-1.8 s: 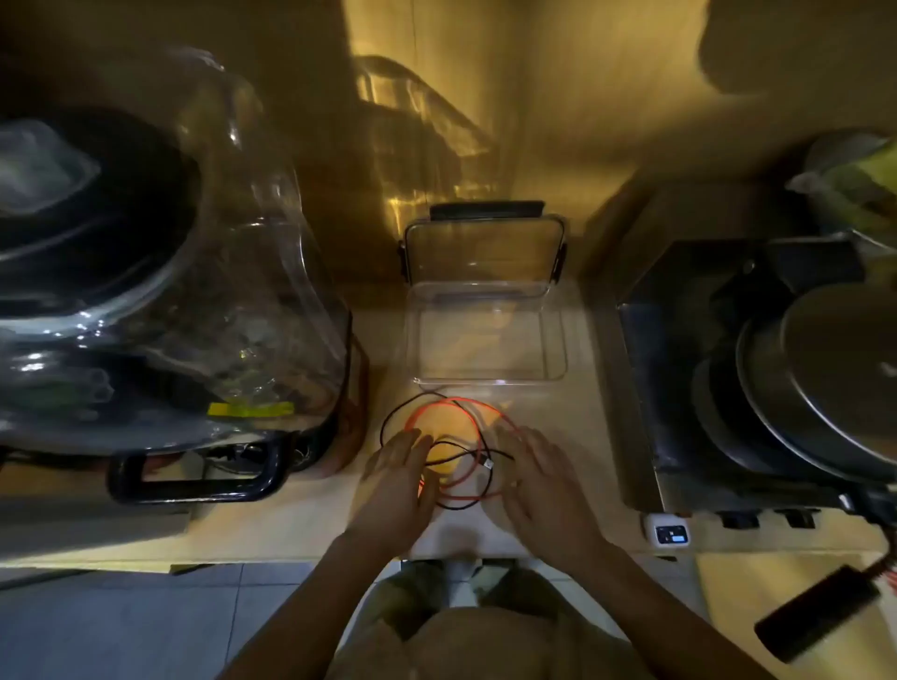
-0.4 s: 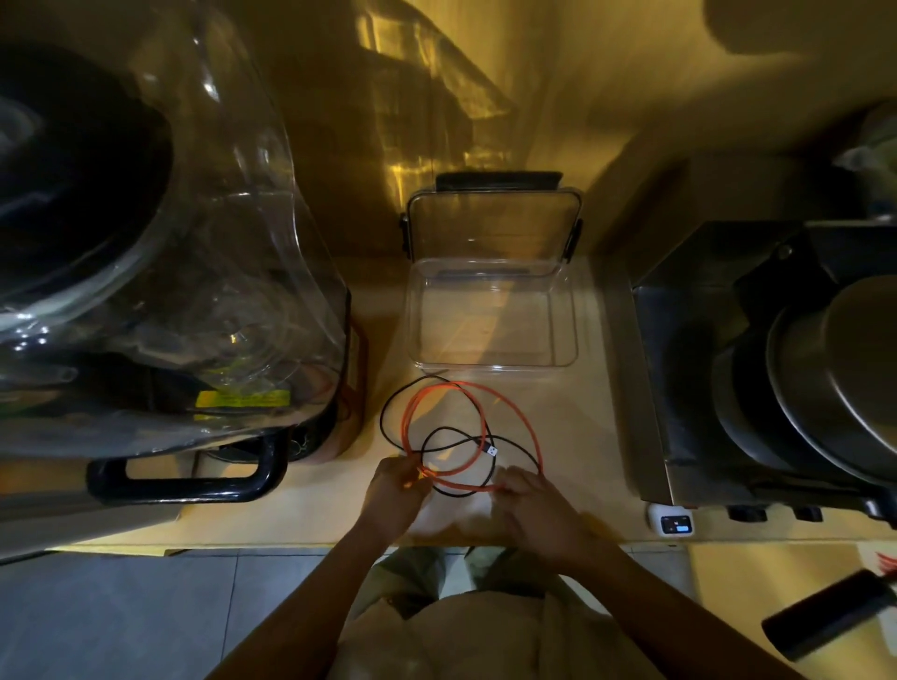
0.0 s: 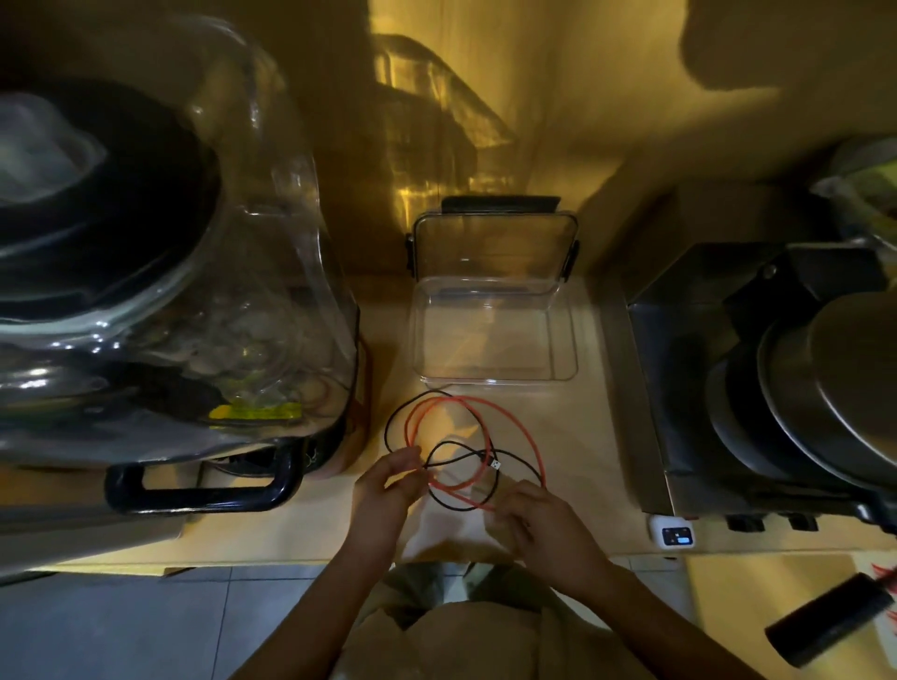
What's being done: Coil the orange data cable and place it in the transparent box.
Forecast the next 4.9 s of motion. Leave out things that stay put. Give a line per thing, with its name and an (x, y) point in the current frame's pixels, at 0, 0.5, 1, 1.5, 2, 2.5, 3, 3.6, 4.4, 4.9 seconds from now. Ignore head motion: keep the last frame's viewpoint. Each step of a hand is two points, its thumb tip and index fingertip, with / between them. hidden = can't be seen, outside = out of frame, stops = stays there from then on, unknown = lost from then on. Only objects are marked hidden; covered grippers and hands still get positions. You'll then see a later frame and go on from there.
orange data cable: (471, 449) (463, 453) (496, 433) (498, 403) (527, 382) (475, 382) (490, 416) (498, 392) (460, 352) (467, 326)
left hand: (422, 476)/(421, 455) (440, 470)/(456, 460) (459, 449)/(492, 435) (415, 365)/(455, 340) (390, 343)/(426, 312) (489, 370)/(499, 319) (464, 410)/(492, 372) (462, 379)/(414, 441) (339, 312)/(342, 401) (339, 317)/(357, 402)
right hand: (506, 517)/(493, 522) (463, 532)/(473, 530) (532, 458)/(533, 452) (517, 457)/(514, 475) (595, 422)/(578, 437) (560, 448)/(541, 440) (591, 442)/(571, 442) (627, 403)/(623, 402) (609, 389)/(624, 388) (680, 364)/(682, 374)

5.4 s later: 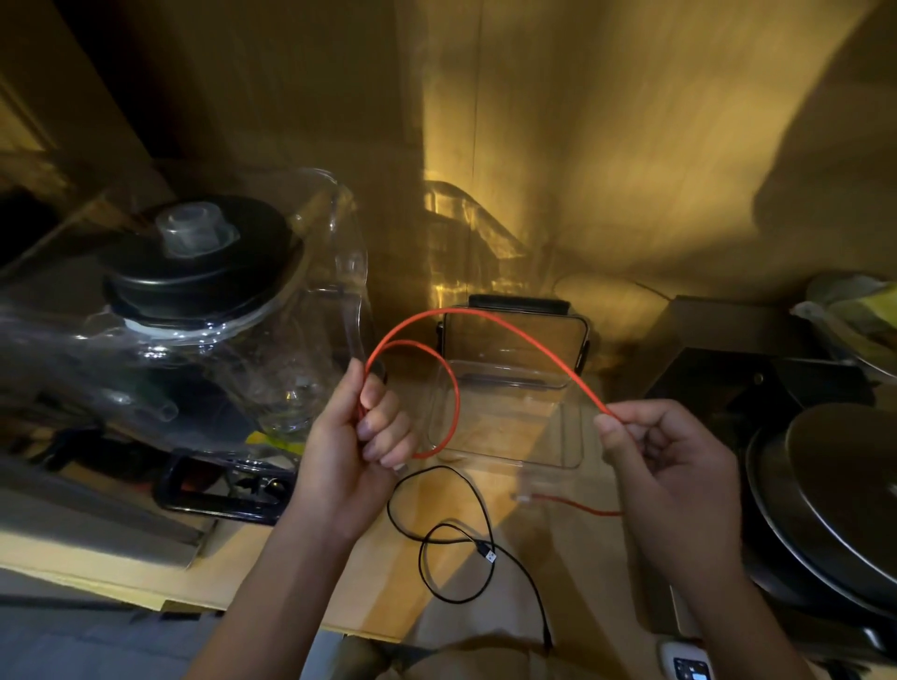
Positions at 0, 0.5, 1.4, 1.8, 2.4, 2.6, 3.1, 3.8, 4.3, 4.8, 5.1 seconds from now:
orange data cable: (455, 379) (451, 393) (441, 409) (450, 424) (454, 418) (463, 426) (471, 438) (466, 446) (468, 452) (475, 457) (478, 480)
left hand: (362, 362)/(370, 403) (355, 354)/(384, 383) (460, 379)/(478, 362) (494, 421)/(500, 421) (453, 416)/(440, 458) (452, 423)/(410, 467) (420, 409)/(392, 456) (409, 409)/(394, 458) (403, 407)/(397, 455) (429, 419)/(441, 439) (459, 420)/(471, 435)
right hand: (601, 424)/(598, 418) (547, 462)/(548, 478) (501, 491)/(492, 487) (494, 491)/(504, 480) (568, 446)/(565, 448) (591, 448)/(587, 444) (625, 431)/(621, 420) (582, 486)/(580, 484) (549, 522)/(545, 512) (522, 545)/(500, 513) (510, 555)/(492, 541)

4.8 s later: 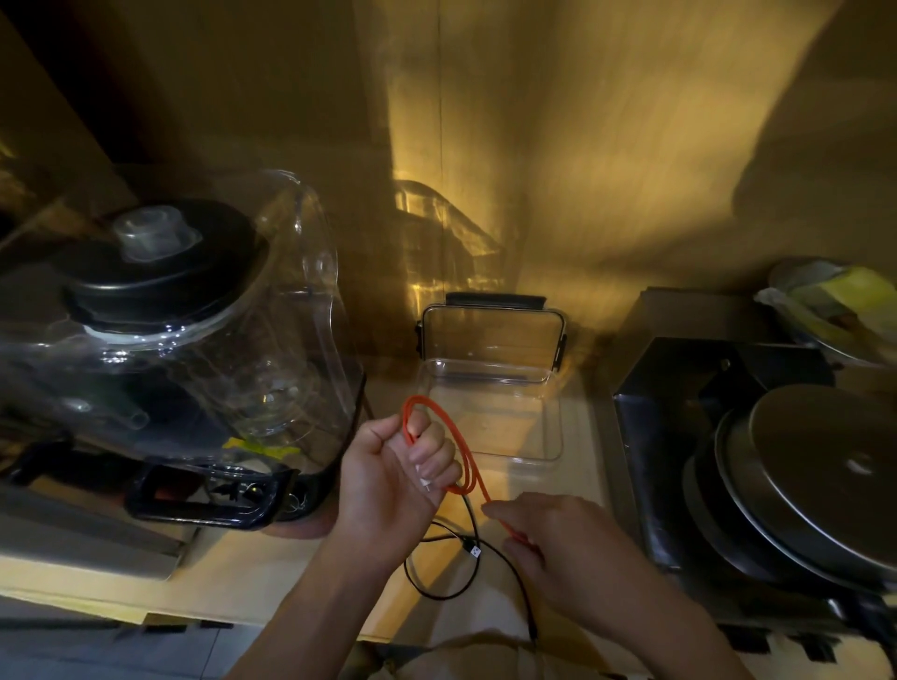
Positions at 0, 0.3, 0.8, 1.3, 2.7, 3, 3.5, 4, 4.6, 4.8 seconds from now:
orange data cable: (448, 451) (451, 474) (471, 483) (479, 505) (498, 475) (498, 456) (487, 414) (470, 409) (464, 409) (460, 406)
left hand: (402, 416)/(413, 435) (432, 415)/(443, 430) (485, 449)/(508, 466) (503, 477)/(523, 498) (456, 440)/(479, 451) (458, 431)/(476, 432) (457, 413)/(467, 406) (447, 408)/(456, 411) (458, 410)/(452, 409) (458, 400)/(447, 401)
right hand: (497, 535)/(476, 506) (484, 545)/(466, 532) (484, 529)/(481, 499) (493, 511)/(488, 483) (534, 451)/(514, 445) (529, 428)/(515, 420) (514, 399)/(503, 388) (491, 399)/(483, 380) (488, 420)/(473, 411) (486, 420)/(470, 416)

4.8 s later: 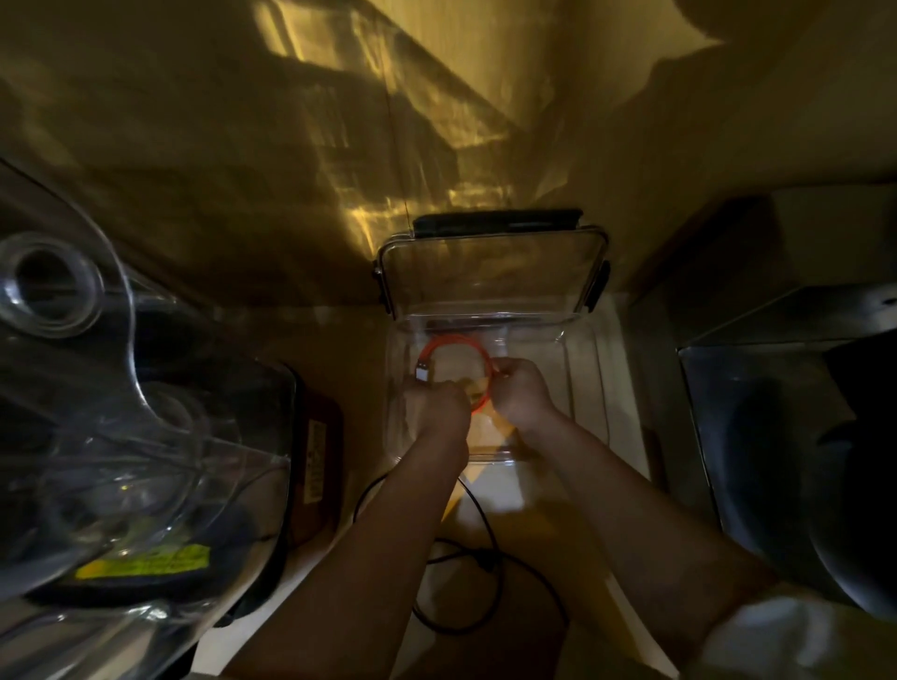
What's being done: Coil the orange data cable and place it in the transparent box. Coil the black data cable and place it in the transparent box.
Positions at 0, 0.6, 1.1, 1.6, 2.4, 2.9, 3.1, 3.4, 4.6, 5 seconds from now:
black data cable: (469, 557) (469, 557) (469, 557) (469, 557) (469, 557) (427, 538) (428, 541) (429, 556) (431, 617) (478, 616)
left hand: (452, 383)/(435, 375) (474, 402)/(438, 383) (477, 421)/(433, 384) (476, 436)/(463, 387) (427, 635)/(429, 591) (452, 653)/(420, 583) (445, 647)/(422, 582) (420, 631)/(427, 605) outside/(423, 667) (432, 664)/(422, 616)
right hand: (492, 389)/(469, 386) (494, 389)/(475, 381) (496, 384)/(479, 376) (492, 402)/(491, 370) (512, 600)/(484, 565) (492, 624)/(475, 560) (492, 620)/(479, 558) (499, 635)/(479, 584) outside/(465, 678) (495, 664)/outside

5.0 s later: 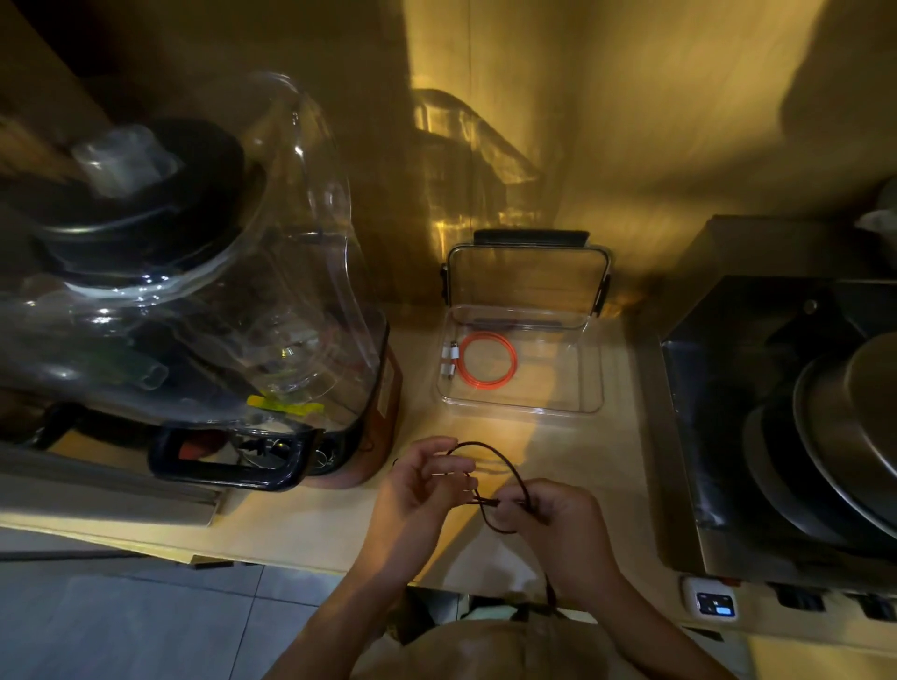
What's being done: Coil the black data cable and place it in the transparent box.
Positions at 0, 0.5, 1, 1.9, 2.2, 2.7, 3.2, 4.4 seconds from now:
black data cable: (491, 494) (492, 497) (513, 509) (495, 492) (499, 491) (486, 467) (453, 442) (462, 440)
left hand: (459, 476)/(456, 447) (517, 491)/(517, 470) (506, 473)/(501, 480) (510, 474)/(513, 483) (512, 464)/(514, 485) (435, 405)/(461, 427) (391, 365)/(408, 389) (360, 343)/(388, 371)
right hand: (500, 509)/(495, 506) (517, 488)/(515, 477) (525, 478)/(513, 482) (520, 479)/(511, 470) (514, 470)/(512, 460) (505, 490)/(491, 512) (498, 533)/(502, 550) (602, 446)/(606, 420)

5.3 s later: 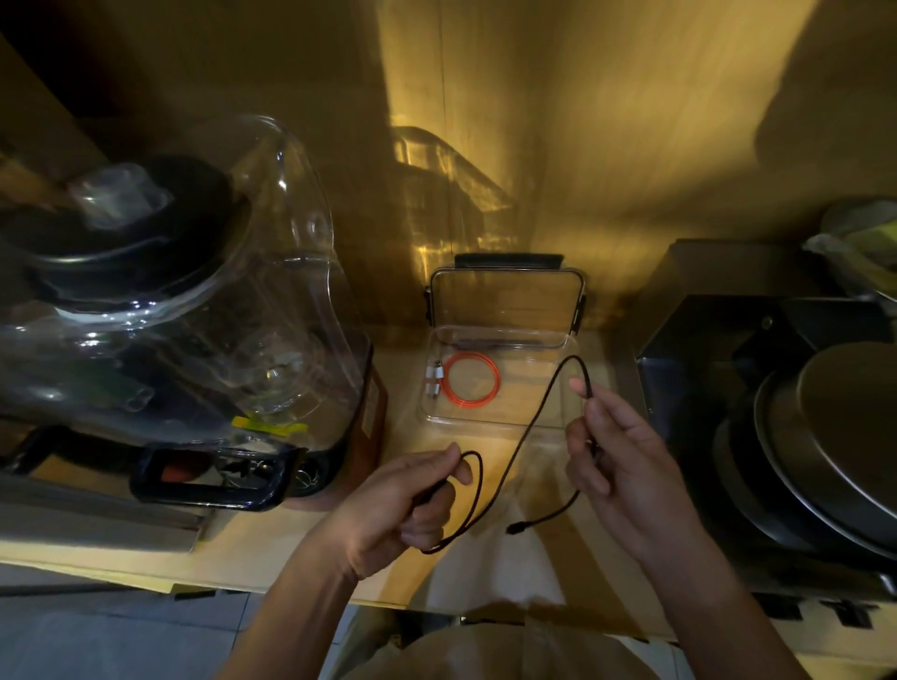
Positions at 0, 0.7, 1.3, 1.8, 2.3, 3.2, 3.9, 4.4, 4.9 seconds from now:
black data cable: (505, 470) (471, 474) (478, 493) (476, 495) (470, 484) (454, 481) (447, 475) (434, 470) (450, 475)
left hand: (455, 450)/(469, 480) (448, 431)/(486, 480) (452, 424)/(492, 469) (472, 442)/(473, 489) (435, 422)/(425, 469) (426, 421)/(460, 416) (411, 413)/(459, 396) (393, 408)/(446, 393) (413, 417)/(462, 409)
right hand: (591, 406)/(565, 382) (505, 490)/(491, 500) (462, 562)/(462, 565) (468, 558)/(469, 567) (459, 575)/(466, 580) (488, 608)/(490, 601) (505, 603)/(506, 597) (530, 539)/(548, 573) (583, 455)/(582, 486)

